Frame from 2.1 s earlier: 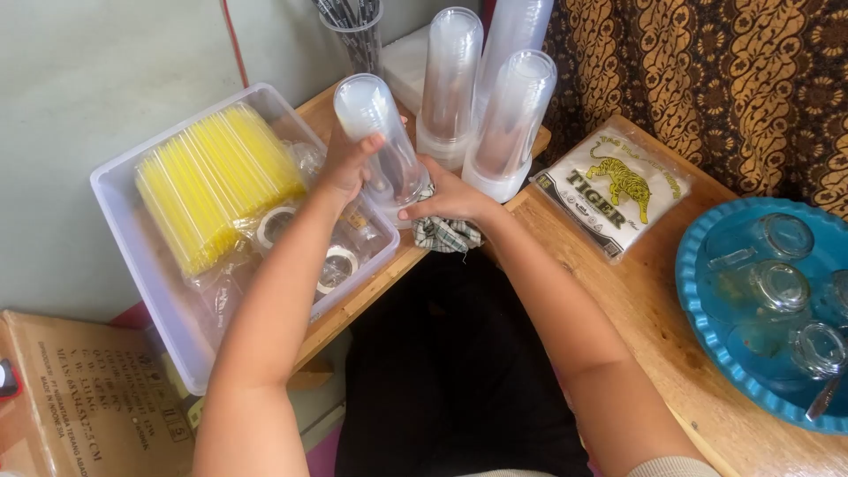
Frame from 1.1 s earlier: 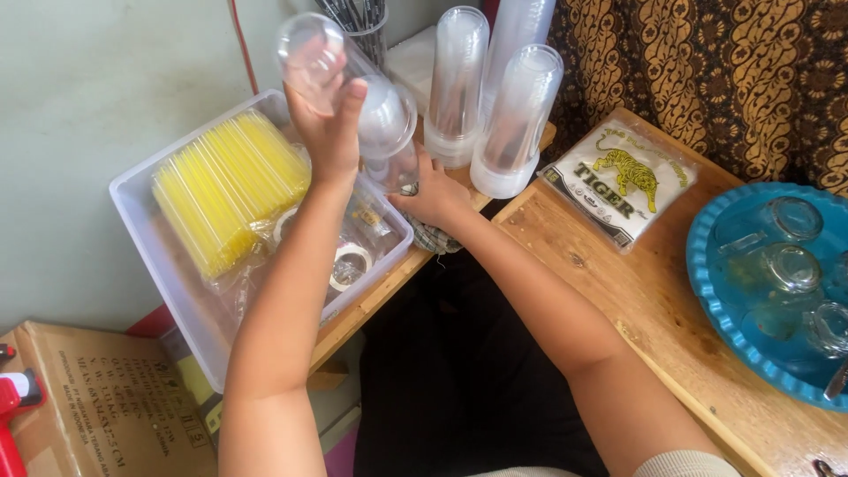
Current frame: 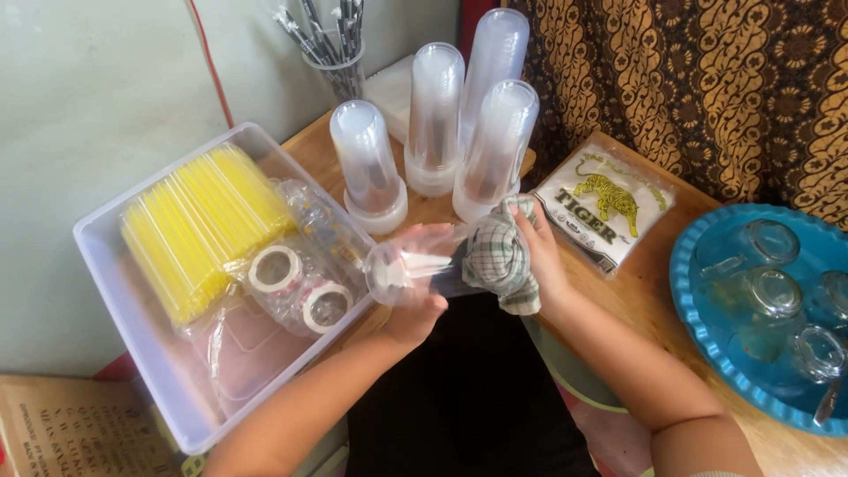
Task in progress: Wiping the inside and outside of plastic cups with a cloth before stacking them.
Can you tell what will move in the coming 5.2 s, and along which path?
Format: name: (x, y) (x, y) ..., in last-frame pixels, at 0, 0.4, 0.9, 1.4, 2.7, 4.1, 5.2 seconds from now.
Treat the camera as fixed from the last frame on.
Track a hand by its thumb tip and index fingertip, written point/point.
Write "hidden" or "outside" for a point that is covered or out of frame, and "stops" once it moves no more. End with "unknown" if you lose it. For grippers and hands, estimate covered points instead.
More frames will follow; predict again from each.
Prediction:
clear plastic cup: (427, 265) (439, 267) (431, 261) (431, 263) (437, 258) (457, 254) (441, 271)
green checkered cloth: (501, 257) (482, 260) (475, 256) (454, 267) (439, 265) (452, 254) (441, 268)
left hand: (449, 289)/(430, 234) (460, 283)/(433, 233) (458, 276)/(429, 243) (456, 285)/(426, 244) (432, 270)/(417, 214) (439, 270)/(416, 218) (450, 279)/(429, 231)
right hand: (506, 207)/(500, 204) (513, 243)/(506, 220) (513, 253)/(494, 250) (468, 336)/(476, 271) (480, 330)/(448, 244) (466, 291)/(469, 256) (445, 317)/(443, 260)

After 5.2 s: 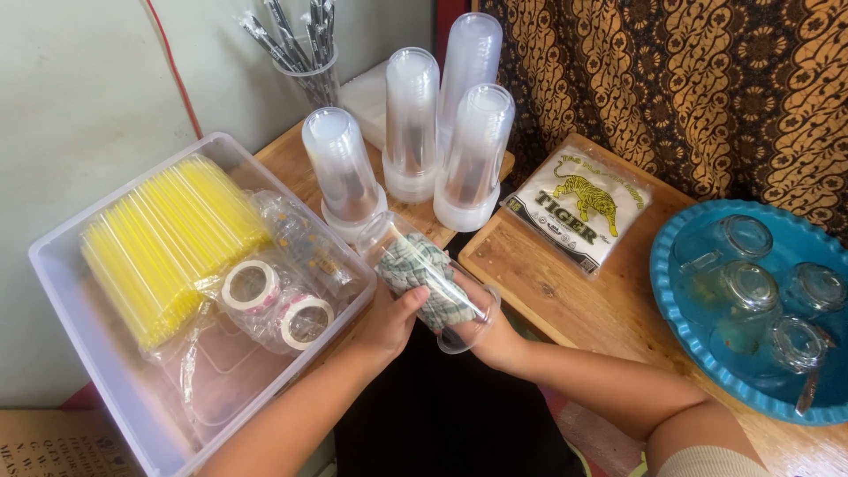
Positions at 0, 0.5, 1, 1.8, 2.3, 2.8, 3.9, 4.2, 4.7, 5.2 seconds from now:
clear plastic cup: (427, 281) (432, 277) (425, 280) (430, 284) (433, 286) (439, 295) (436, 288) (436, 288) (424, 287) (426, 268)
left hand: (436, 288)/(413, 240) (435, 284)/(399, 238) (431, 281)/(402, 242) (444, 301)/(425, 248) (457, 307)/(433, 248) (457, 324)/(453, 263) (428, 271)/(380, 245) (428, 277)/(395, 244) (419, 281)/(399, 249) (406, 267)/(381, 233)
right hand: (432, 328)/(428, 269) (438, 305)/(425, 264) (447, 310)/(433, 268) (443, 327)/(421, 273) (446, 305)/(450, 306) (451, 297)/(423, 279) (448, 303)/(438, 279) (440, 297)/(434, 280) (448, 301)/(442, 294) (449, 308)/(453, 269)

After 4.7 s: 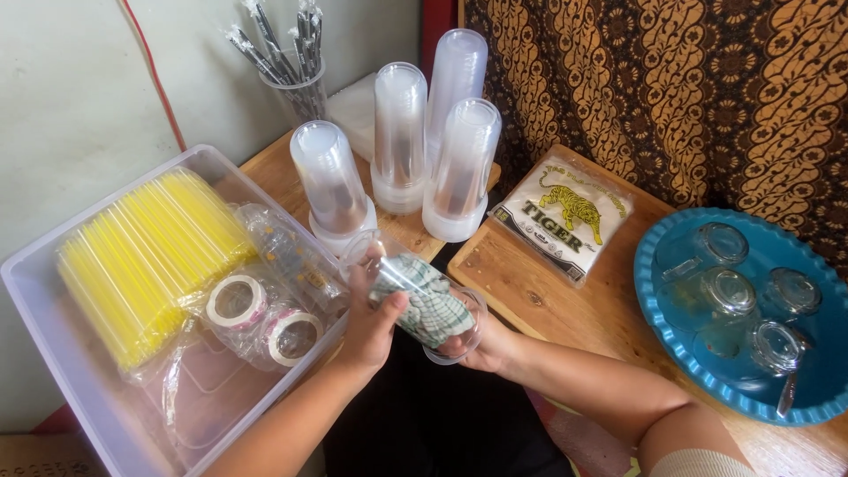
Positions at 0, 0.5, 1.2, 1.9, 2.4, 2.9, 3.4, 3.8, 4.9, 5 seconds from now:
clear plastic cup: (413, 297) (415, 278) (410, 286) (384, 264) (377, 261) (393, 272) (361, 272) (412, 294) (425, 308) (435, 313)
green checkered cloth: (421, 301) (420, 285) (423, 297) (430, 281) (416, 286) (410, 284) (434, 297) (464, 281) (463, 290) (486, 259)
left hand: (409, 291)/(388, 259) (396, 277)/(370, 244) (429, 309)/(378, 250) (411, 293)/(348, 223) (390, 286)/(364, 238) (423, 303)/(391, 257) (409, 297)/(359, 245) (397, 321)/(415, 268) (406, 303)/(432, 279) (417, 311)/(443, 288)
right hand: (438, 310)/(432, 304) (439, 318)/(442, 278) (444, 308)/(431, 305) (454, 323)/(451, 255) (448, 317)/(439, 271) (433, 325)/(425, 288) (450, 283)/(448, 294) (485, 319)/(479, 256) (460, 329)/(462, 277) (476, 292)/(492, 241)

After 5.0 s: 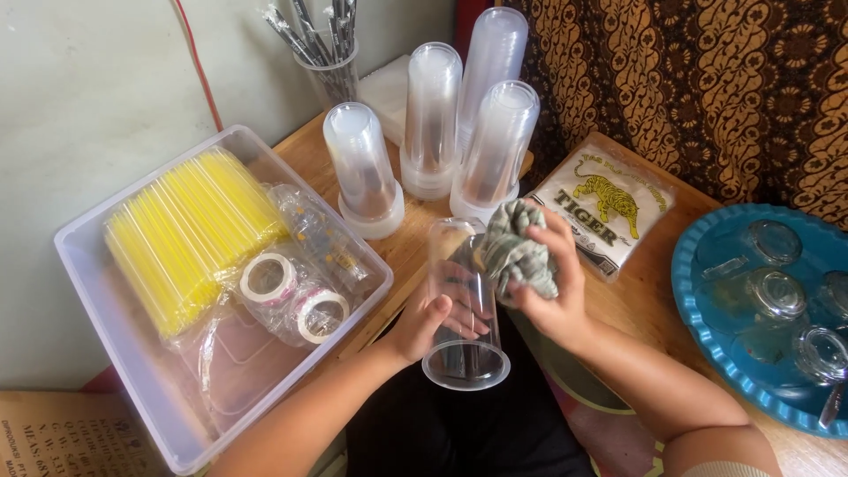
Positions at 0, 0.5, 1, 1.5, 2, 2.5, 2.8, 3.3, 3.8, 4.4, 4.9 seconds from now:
clear plastic cup: (462, 302) (459, 299) (482, 329) (472, 296) (461, 285) (461, 283) (461, 286) (460, 283) (462, 286) hidden hidden
green checkered cloth: (518, 249) (505, 264) (499, 261) (506, 258) (494, 272) (493, 271) (496, 266) (496, 271) (492, 255) (483, 283) (487, 284)
left hand: (446, 299)/(471, 277) (454, 293)/(470, 278) (494, 365)/(474, 298) (494, 326)/(462, 271) (481, 315)/(453, 255) (480, 314)/(456, 252) (485, 316)/(462, 253) (486, 315)/(462, 259) (490, 316)/(464, 251) (491, 308)/(477, 251) (487, 324)/(464, 255)
right hand: (506, 283)/(525, 232) (498, 297)/(508, 250) (504, 276)/(481, 232) (508, 292)/(505, 242) (497, 306)/(493, 278) (498, 300)/(490, 269) (497, 284)/(502, 253) (505, 303)/(496, 272) (503, 274)/(508, 242) (494, 331)/(485, 306) (490, 342)/(486, 322)

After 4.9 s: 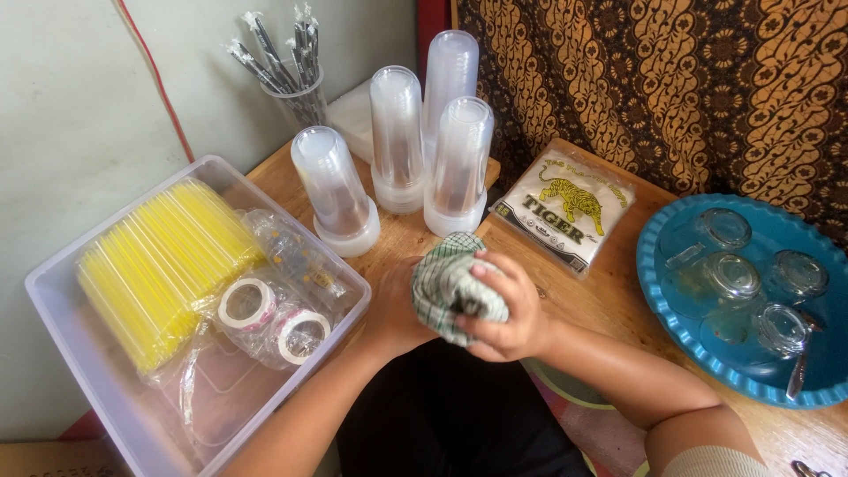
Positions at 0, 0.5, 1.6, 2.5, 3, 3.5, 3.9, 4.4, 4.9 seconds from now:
clear plastic cup: hidden (454, 303) (412, 288) (426, 286) (432, 290) (468, 351) (442, 336) (426, 294) (415, 239)
green checkered cloth: (456, 288) (460, 267) (439, 304) (458, 270) (464, 272) (438, 286) (456, 282) (458, 284) (447, 328)
left hand: (462, 327)/(436, 263) (465, 325)/(430, 243) (413, 287)/(406, 251) (433, 292)/(415, 249) (433, 288)/(412, 240) (473, 400)/(455, 357) (464, 345)/(436, 282) (468, 312)/(404, 257) (468, 275)/(402, 216)
right hand: (463, 343)/(458, 324) (476, 270)/(467, 241) (455, 351)/(446, 332) (443, 300)/(462, 231) (456, 253)/(452, 228) (457, 260)/(430, 277) (456, 246)/(440, 257) (454, 253)/(446, 247) (439, 279)/(424, 290)

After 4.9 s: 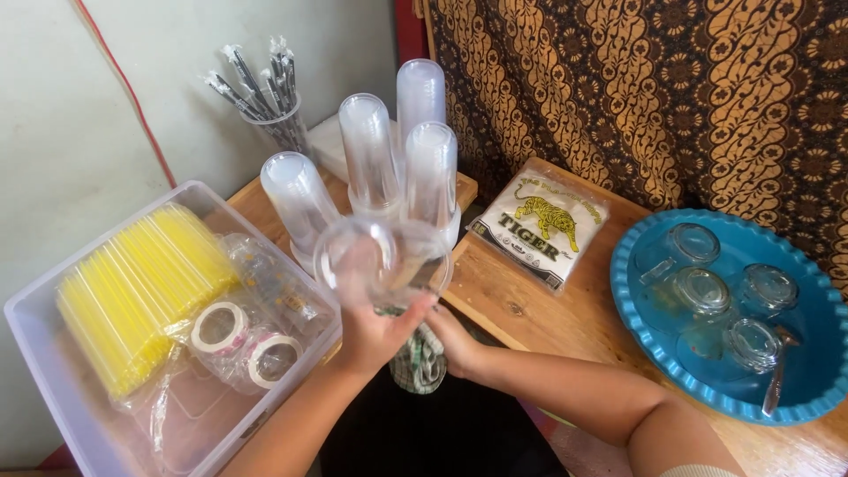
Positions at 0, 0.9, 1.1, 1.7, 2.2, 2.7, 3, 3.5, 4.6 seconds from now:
clear plastic cup: (380, 265) (422, 123) (430, 138) (428, 179) stops
green checkered cloth: (417, 352) (410, 348) (411, 350) (416, 358) (400, 334) (402, 320) (389, 335) stops
short stack of clear plastic cups: (305, 208) (305, 208) (305, 208) (305, 208) (305, 208) (303, 210) (306, 221) (314, 225) (303, 225)
left hand: (431, 301)/(361, 243) (458, 182)/(389, 135) (457, 196)/(389, 150) (437, 278)/(373, 218) (328, 202)/(240, 162) (320, 196)/(257, 161) (317, 206)/(270, 164) (326, 214)/(284, 172) (299, 192)/(251, 179)
right hand: (408, 303)/(396, 314) (388, 319)/(388, 307) (379, 318)/(387, 306) (383, 320)/(380, 308) (404, 334)/(385, 303) (368, 306)/(376, 270) (320, 296)/(345, 225) (313, 299)/(332, 234) (326, 282)/(341, 231)

